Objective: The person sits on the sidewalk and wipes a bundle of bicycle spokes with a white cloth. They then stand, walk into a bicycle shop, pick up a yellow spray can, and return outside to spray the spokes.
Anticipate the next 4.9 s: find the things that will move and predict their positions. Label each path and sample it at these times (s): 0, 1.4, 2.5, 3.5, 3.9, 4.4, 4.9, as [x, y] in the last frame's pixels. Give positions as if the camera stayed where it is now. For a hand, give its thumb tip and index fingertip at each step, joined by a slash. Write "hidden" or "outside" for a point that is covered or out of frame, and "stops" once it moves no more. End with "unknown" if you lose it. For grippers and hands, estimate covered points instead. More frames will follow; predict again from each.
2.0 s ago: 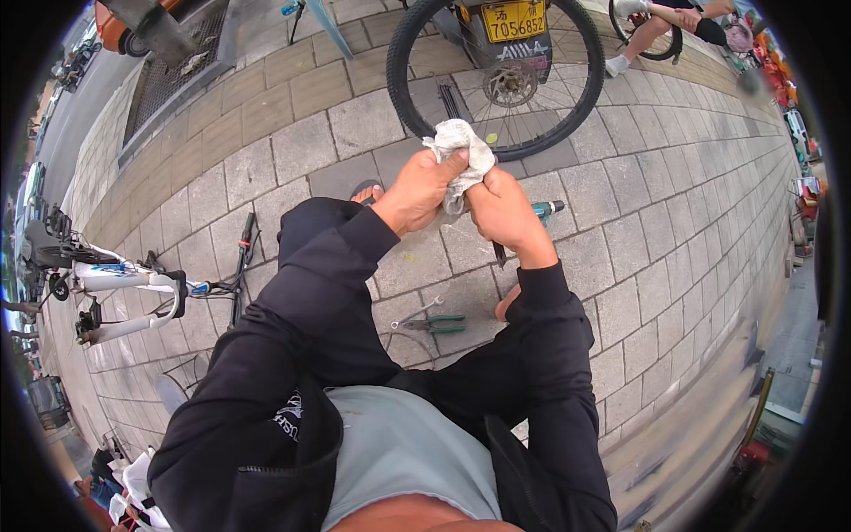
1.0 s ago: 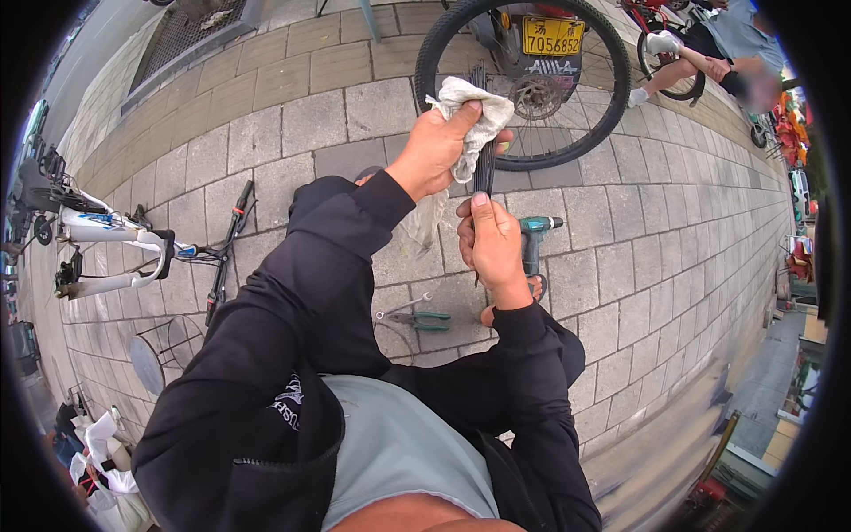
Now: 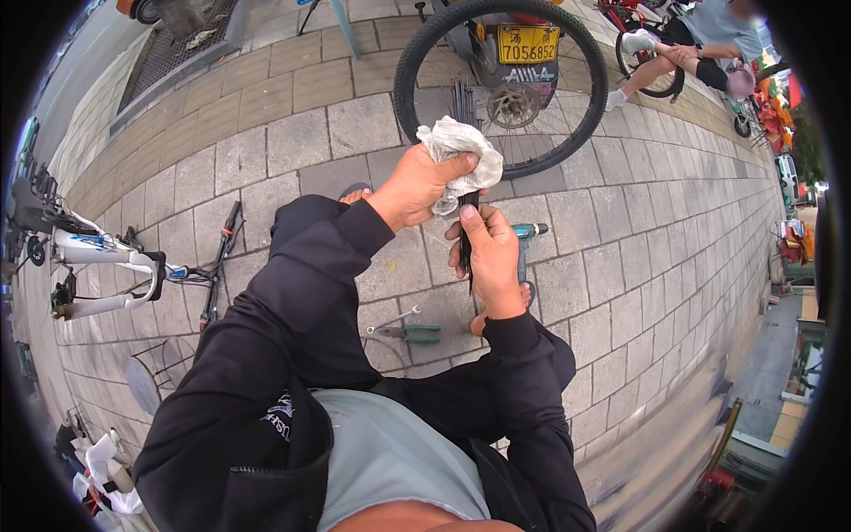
white cloth: [464, 154] [478, 248] [489, 231] [488, 224] [471, 271] [482, 231] [473, 272]
bundle of black bicycle spokes: [468, 201] [510, 213] [530, 212] [531, 209] [606, 215] [536, 149] [595, 186]
left hand: [476, 158]/[484, 154] [489, 257]/[492, 260] [499, 212]/[514, 231] [502, 248]/[491, 259] [483, 259]/[484, 284] [496, 205]/[515, 219] [476, 287]/[481, 289]
right hand: [472, 207]/[462, 219] [545, 150]/[522, 167] [578, 152]/[559, 157] [582, 149]/[564, 158] [669, 199]/[656, 195] [524, 153]/[514, 168] [601, 165]/[585, 167]

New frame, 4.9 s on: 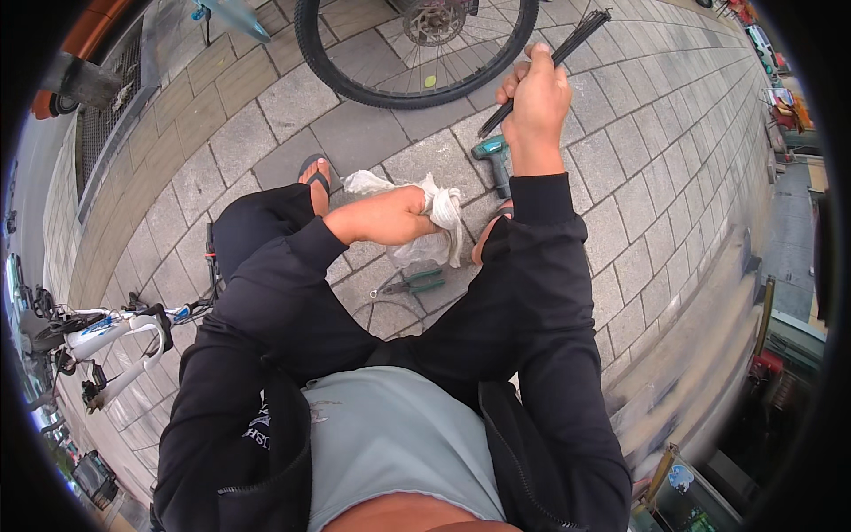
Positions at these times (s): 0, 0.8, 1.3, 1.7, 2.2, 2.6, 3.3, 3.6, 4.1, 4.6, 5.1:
white cloth: [436, 209] [425, 149] [420, 163] [404, 160] [409, 197] [408, 160] [406, 151] [407, 153] [424, 169] [402, 148] [394, 140]
bundle of black bicycle spokes: [544, 73] [473, 83] [455, 87] [462, 87] [502, 88] [500, 89] [467, 105] [470, 94] [473, 73] [519, 75] [488, 74]
left hand: [444, 225]/[452, 225] [454, 178]/[453, 162] [448, 196]/[436, 173] [438, 179]/[457, 160] [421, 226]/[438, 214] [428, 170]/[441, 155] [443, 173]/[454, 158] [371, 87]/[451, 128] [438, 150]/[448, 170] [401, 122]/[419, 146] [402, 120]/[417, 138]
right hand: [543, 47]/[526, 56] [466, 58]/[439, 58] [441, 71]/[416, 73] [463, 66]/[434, 67] [516, 55]/[488, 48] [504, 60]/[484, 54] [462, 70]/[441, 71] [464, 68]/[447, 68] [461, 63]/[441, 79] [505, 56]/[493, 72] [481, 76]/[490, 88]

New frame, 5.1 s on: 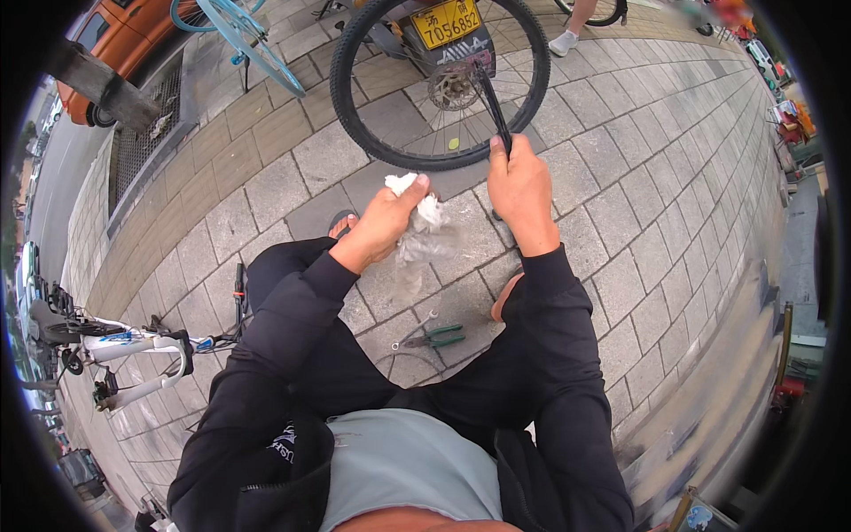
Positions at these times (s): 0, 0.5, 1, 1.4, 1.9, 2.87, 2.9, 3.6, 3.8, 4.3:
white cloth: [420, 202] [392, 162] [388, 187] [397, 184] [389, 176] [425, 197] [426, 196] [394, 188] [392, 180] [384, 191]
bundle of black bicycle spokes: [504, 140] [429, 174] [425, 201] [434, 210] [428, 203] [437, 245] [438, 244] [434, 258] [445, 246] [457, 229]
left hand: [427, 184]/[441, 200] [416, 151]/[420, 141] [399, 158]/[413, 154] [425, 185]/[428, 168] [413, 168]/[419, 169] [406, 167]/[430, 170] [410, 169]/[434, 172] [428, 195]/[429, 193] [407, 161]/[416, 175] [429, 204]/[417, 196]
right hand: [497, 143]/[506, 153] [439, 191]/[446, 177] [425, 204]/[428, 226] [434, 201]/[431, 214] [432, 212]/[430, 215] [433, 233]/[429, 248] [433, 232]/[429, 248] [430, 255]/[434, 269] [439, 238]/[437, 252] [446, 219]/[445, 227]

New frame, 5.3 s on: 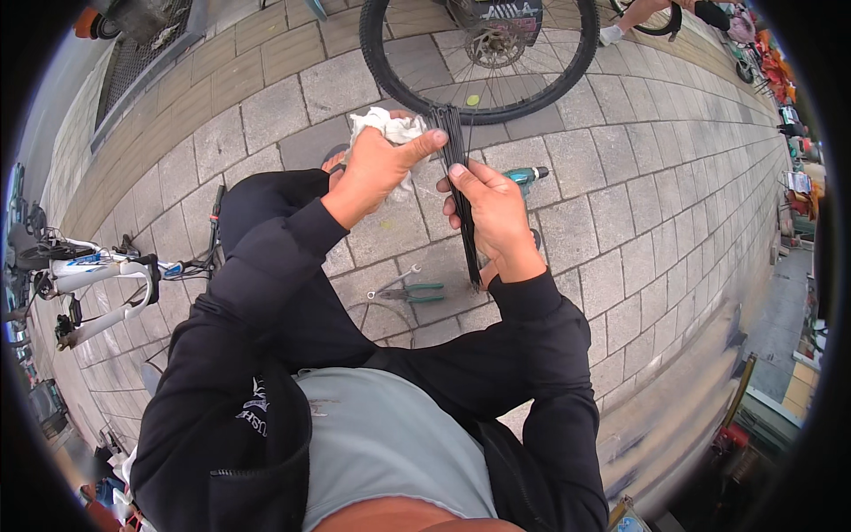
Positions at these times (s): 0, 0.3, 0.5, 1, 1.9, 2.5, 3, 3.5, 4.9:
white cloth: [386, 130] [411, 150] [410, 148] [409, 144] [391, 127] [407, 156] [403, 132] [407, 133] [398, 131]
bundle of black bicycle spokes: [461, 190] [458, 190] [457, 188] [457, 189] [440, 202] [445, 191] [457, 183] [461, 187] [453, 185]
left hand: [441, 130]/[429, 130] [453, 151]/[447, 159] [452, 148]/[446, 157] [454, 148]/[445, 156] [429, 127]/[422, 132] [424, 131]/[436, 137] [438, 133]/[449, 132] [443, 123]/[452, 129] [441, 133]/[449, 136]
right hand: [455, 168]/[444, 172] [457, 169]/[444, 174] [459, 167]/[445, 173] [457, 171]/[446, 177] [432, 176]/[427, 183] [433, 177]/[431, 183] [448, 172]/[446, 177] stops

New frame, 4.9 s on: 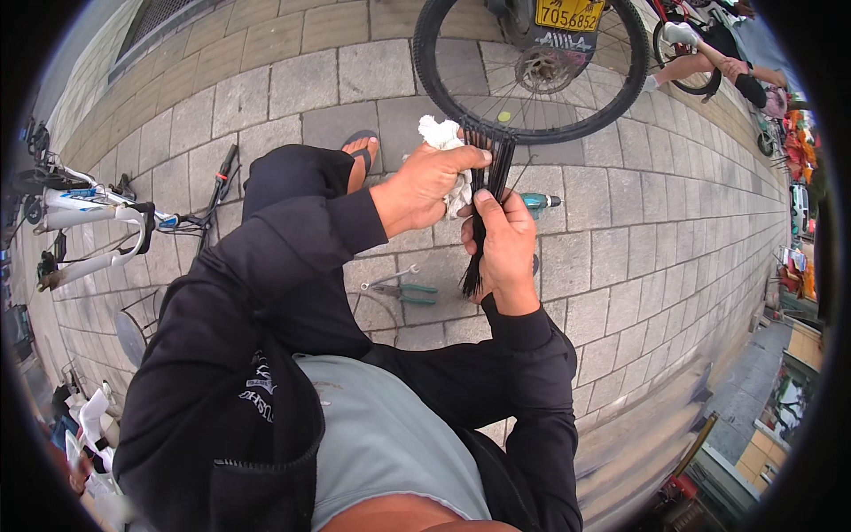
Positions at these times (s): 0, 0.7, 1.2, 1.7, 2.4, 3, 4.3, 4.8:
white cloth: [443, 138] [468, 152] [487, 169] [490, 176] [418, 213] [408, 227] hidden [326, 255]
bundle of black bicycle spokes: [484, 203] [475, 212] [473, 224] [471, 228] [428, 290] [451, 270] [447, 292] [500, 324]
left hand: [485, 151]/[491, 156] [493, 163]/[501, 168] [492, 180]/[504, 187] [490, 183]/[500, 190] [398, 251]/[383, 232] [397, 249]/[388, 238] [458, 272]/[479, 278] [519, 335]/[530, 328]
right hand: [485, 192]/[480, 197] [486, 193]/[473, 197] [491, 193]/[470, 198] [486, 199]/[468, 205] [423, 266]/[416, 273] [452, 256]/[445, 261] [440, 329]/[431, 331] [512, 370]/[495, 350]

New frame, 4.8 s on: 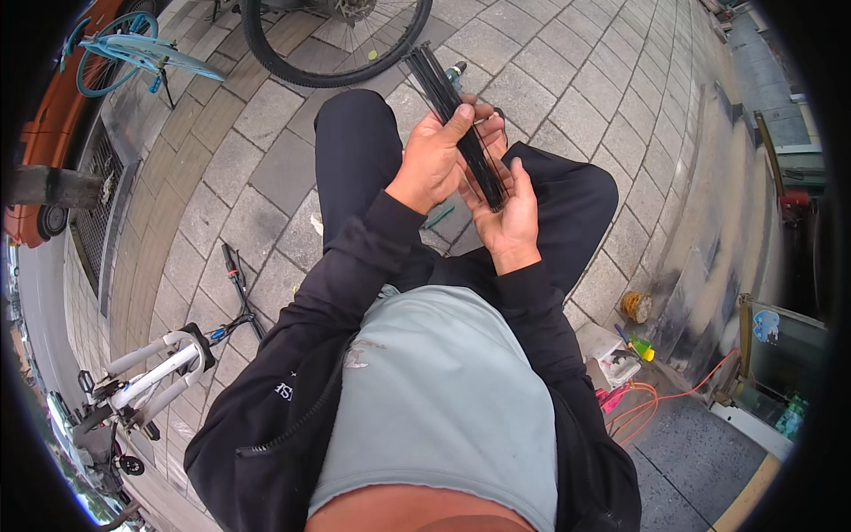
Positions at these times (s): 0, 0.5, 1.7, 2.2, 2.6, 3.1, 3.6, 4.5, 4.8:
bundle of black bicycle spokes: [460, 129] [497, 118] [511, 154] stops
left hand: [467, 111]/[475, 105] [511, 125]/[519, 119] [508, 188]/[517, 190] [507, 186]/[513, 194] [501, 180]/[516, 182] [493, 173]/[511, 181] [494, 174]/[504, 189] [493, 178]/[504, 195] [492, 189]/[504, 200]
right hand: [519, 162]/[491, 160] [511, 167]/[496, 184] [547, 71]/[524, 71] [507, 138]/[502, 144] [515, 136]/[506, 139] [516, 140]/[508, 144] [501, 147]/[498, 152] [492, 152]/[487, 159] [496, 149]/[490, 153]

